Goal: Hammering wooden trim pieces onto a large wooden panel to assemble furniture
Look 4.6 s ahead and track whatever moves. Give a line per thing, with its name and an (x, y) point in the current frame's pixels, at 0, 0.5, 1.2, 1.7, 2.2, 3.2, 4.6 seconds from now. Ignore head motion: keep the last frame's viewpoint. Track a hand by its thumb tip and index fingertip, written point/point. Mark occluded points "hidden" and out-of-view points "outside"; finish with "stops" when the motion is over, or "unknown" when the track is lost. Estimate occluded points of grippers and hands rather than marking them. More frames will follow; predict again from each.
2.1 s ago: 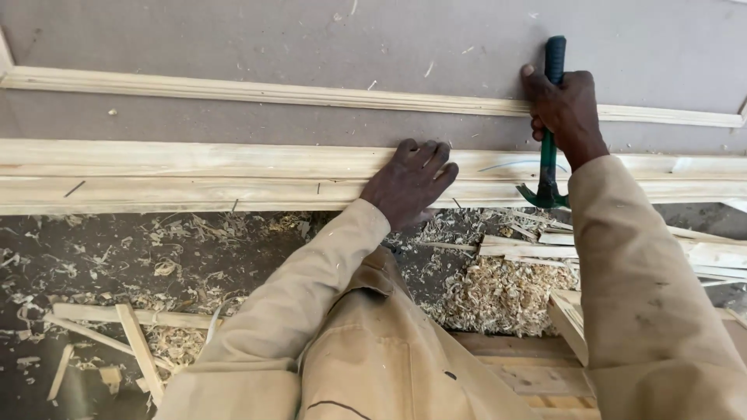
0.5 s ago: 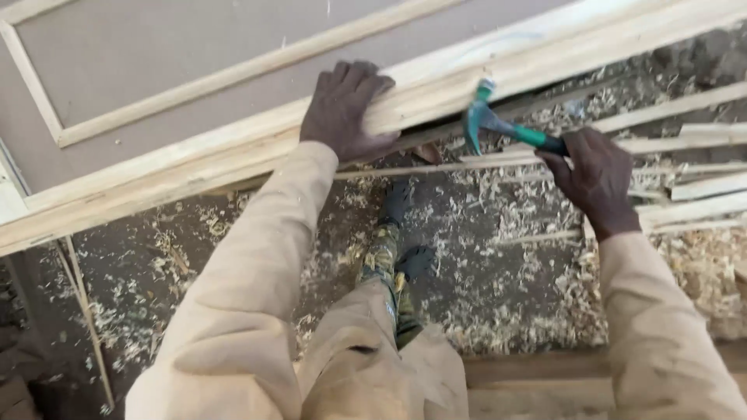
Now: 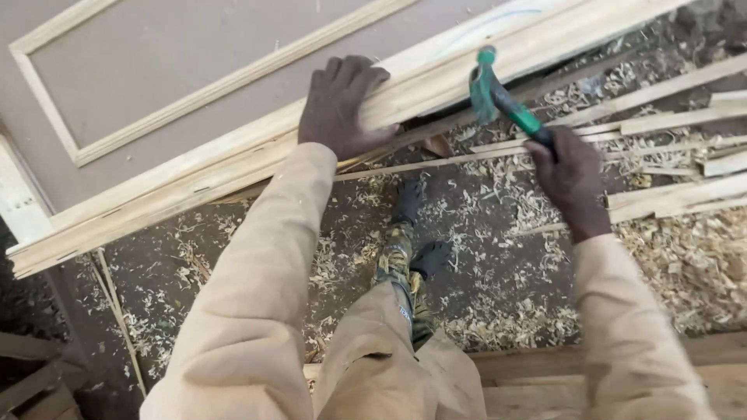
green and black claw hammer: (522, 118) (500, 143) (519, 130) (545, 117) (508, 110) (531, 145) (463, 152)
left hand: (396, 133)/(386, 79) (395, 134)/(382, 81) (393, 137)/(380, 81) (396, 135)/(380, 80) (396, 137)/(382, 87) (393, 138)/(378, 89) (353, 145)/(306, 112)
right hand: (528, 147)/(543, 147) (471, 182)/(434, 183) (498, 188)/(522, 151) (517, 180)/(536, 143) (494, 174)/(515, 136) (500, 187)/(518, 154) (464, 208)/(479, 164)

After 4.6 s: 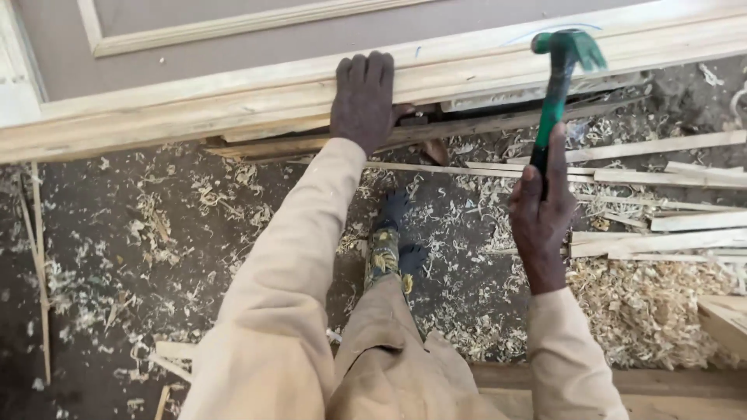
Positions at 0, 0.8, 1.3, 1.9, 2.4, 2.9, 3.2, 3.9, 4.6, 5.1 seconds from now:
green and black claw hammer: (551, 113) (510, 114) (625, 165) (604, 58) (483, 146) (442, 120) (322, 137) (216, 176) (249, 144) (115, 200)
left hand: (412, 102)/(382, 54) (388, 95)/(386, 66) (412, 98)/(382, 54) (398, 103)/(388, 51) (383, 95)/(382, 61) (248, 130)/(190, 73) (225, 137)/(180, 86) (227, 133)/(180, 89) (221, 135)/(178, 98) (214, 136)/(167, 105)
right hand: (537, 166)/(560, 128) (517, 165)/(527, 130) (542, 196)/(560, 167) (547, 161)/(556, 134) (494, 169)/(510, 134) (421, 169)/(469, 135) (329, 191)/(340, 152) (238, 228)/(228, 197) (271, 206)/(262, 157) (155, 247)/(120, 203)

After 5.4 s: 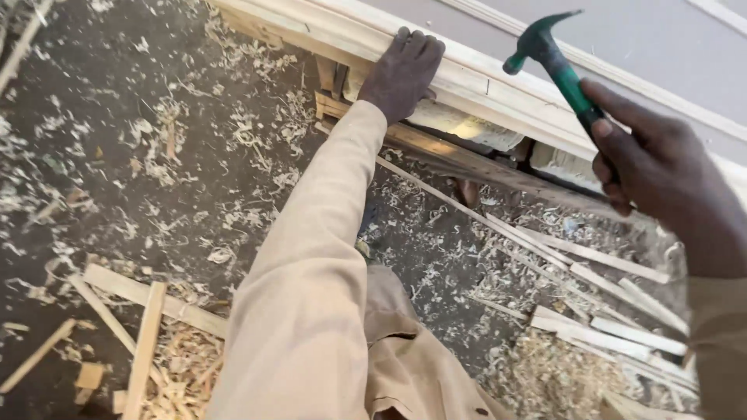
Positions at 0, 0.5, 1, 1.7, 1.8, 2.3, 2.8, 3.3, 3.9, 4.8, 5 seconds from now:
green and black claw hammer: (568, 84) outside (549, 51) (526, 137) (607, 117) (665, 170) (526, 132) (527, 123) (591, 120) (568, 145) (608, 175)
left hand: (430, 93)/(433, 45) (436, 96)/(438, 43) (429, 96)/(434, 47) (432, 96)/(439, 46) (432, 95)/(431, 45) (431, 92)/(435, 46) (438, 93)/(449, 48) (436, 93)/(438, 47) (406, 79)/(444, 30) (428, 94)/(443, 38) (427, 94)/(441, 38)
right hand: (602, 131)/(593, 86) (582, 15)/(575, 29) (582, 97)/(564, 57) (535, 180)/(548, 140) (577, 181)/(603, 139) (584, 192)/(611, 170) (522, 193)/(533, 178) (529, 165)/(545, 132) (570, 153)/(576, 137) (567, 180)/(565, 163) (574, 205)/(553, 197)

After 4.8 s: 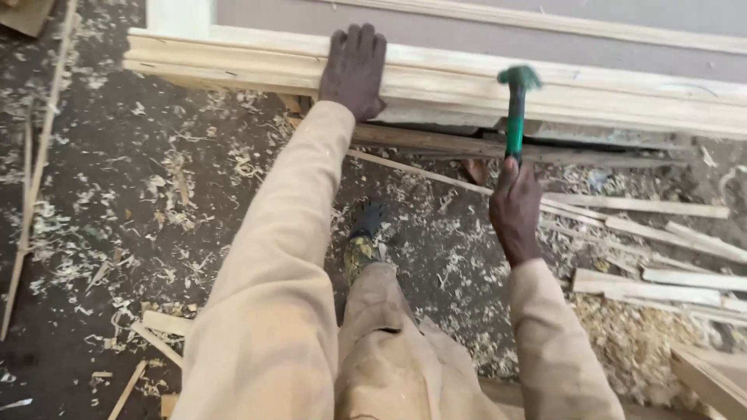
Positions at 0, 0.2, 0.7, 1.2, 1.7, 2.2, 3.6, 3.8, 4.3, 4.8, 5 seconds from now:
green and black claw hammer: (515, 128) (563, 150) (518, 120) (510, 133) (510, 130) hidden (306, 226) (299, 235) (105, 231) (68, 98) (79, 83)
left hand: (377, 103)/(374, 47) (377, 104)/(372, 48) (375, 104)/(372, 47) (377, 104)/(372, 46) (376, 93)/(374, 38) (249, 106)/(251, 110) (142, 53)/(163, 12) (158, 2)/(181, 6) (186, 47)/(211, 56) (194, 76)/(213, 95) (198, 68)/(219, 82)
right hand: (520, 165)/(518, 146) (531, 191)/(518, 181) (517, 164)/(508, 170) (511, 164)/(506, 164) (495, 165)/(492, 156) (475, 201)/(478, 192) (295, 254)/(283, 279) (276, 251)/(250, 261) (66, 212)/(51, 195) (17, 87)/outside (24, 73)/(4, 49)

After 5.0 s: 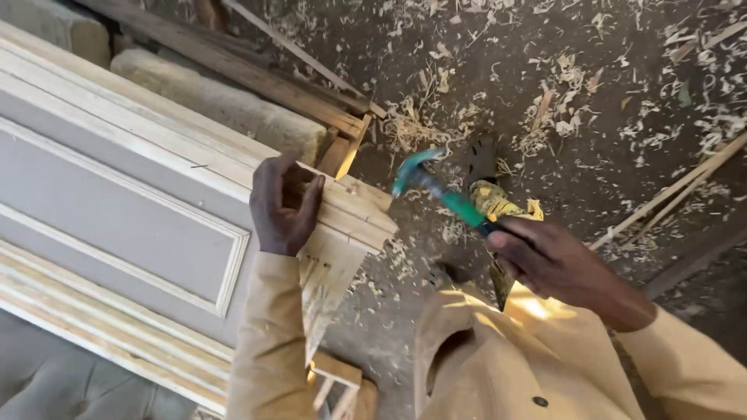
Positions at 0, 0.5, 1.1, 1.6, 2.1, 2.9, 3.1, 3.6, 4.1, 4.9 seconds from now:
green and black claw hammer: (462, 209) (463, 225) (488, 251) (461, 270) (434, 254) (376, 326) (358, 300) (410, 336) (363, 299) (364, 329)
left hand: (324, 175)/(301, 151) (313, 167)/(249, 141) (305, 165)/(291, 156) (301, 167)/(295, 167) (297, 177)/(290, 163) (278, 264)/(314, 241) (278, 263)/(317, 237) (274, 259)/(315, 231) (281, 260)/(327, 227) (266, 266)/(313, 241)
right hand: (500, 234)/(501, 260) (484, 254)/(486, 292) (522, 263)/(512, 277) (482, 294)/(484, 321) (445, 276)/(434, 302) (361, 365)/(370, 359) (352, 345)/(364, 344) (378, 350)/(382, 345) (363, 340)/(373, 342) (346, 368)/(357, 358)

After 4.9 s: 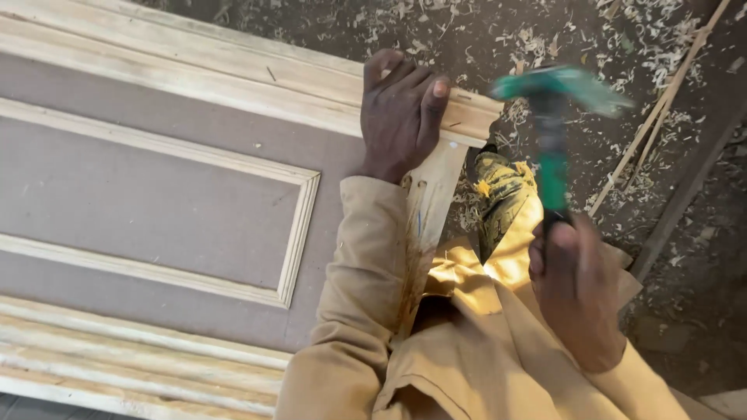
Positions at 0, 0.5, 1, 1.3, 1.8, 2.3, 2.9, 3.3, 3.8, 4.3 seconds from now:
green and black claw hammer: (552, 177) (507, 177) (507, 180) (509, 179) (490, 174) (494, 179) (558, 75) (498, 74) (512, 97) (546, 114)
left hand: (443, 80)/(453, 93) (444, 79)/(447, 94) (444, 79)/(454, 90) (446, 80)/(455, 84) (439, 73)/(449, 84) (441, 82)/(456, 87) (429, 89)/(431, 41) (396, 108)/(364, 40) (406, 80)/(400, 62) (453, 85)/(398, 69)
right hand: (557, 226)/(536, 242) (531, 223)/(520, 245) (516, 224)/(508, 238) (528, 224)/(517, 238) (510, 217)/(503, 231) (509, 218)/(508, 229) (573, 136)/(575, 83) (547, 119)/(503, 48) (574, 128)/(523, 69) (572, 158)/(550, 103)

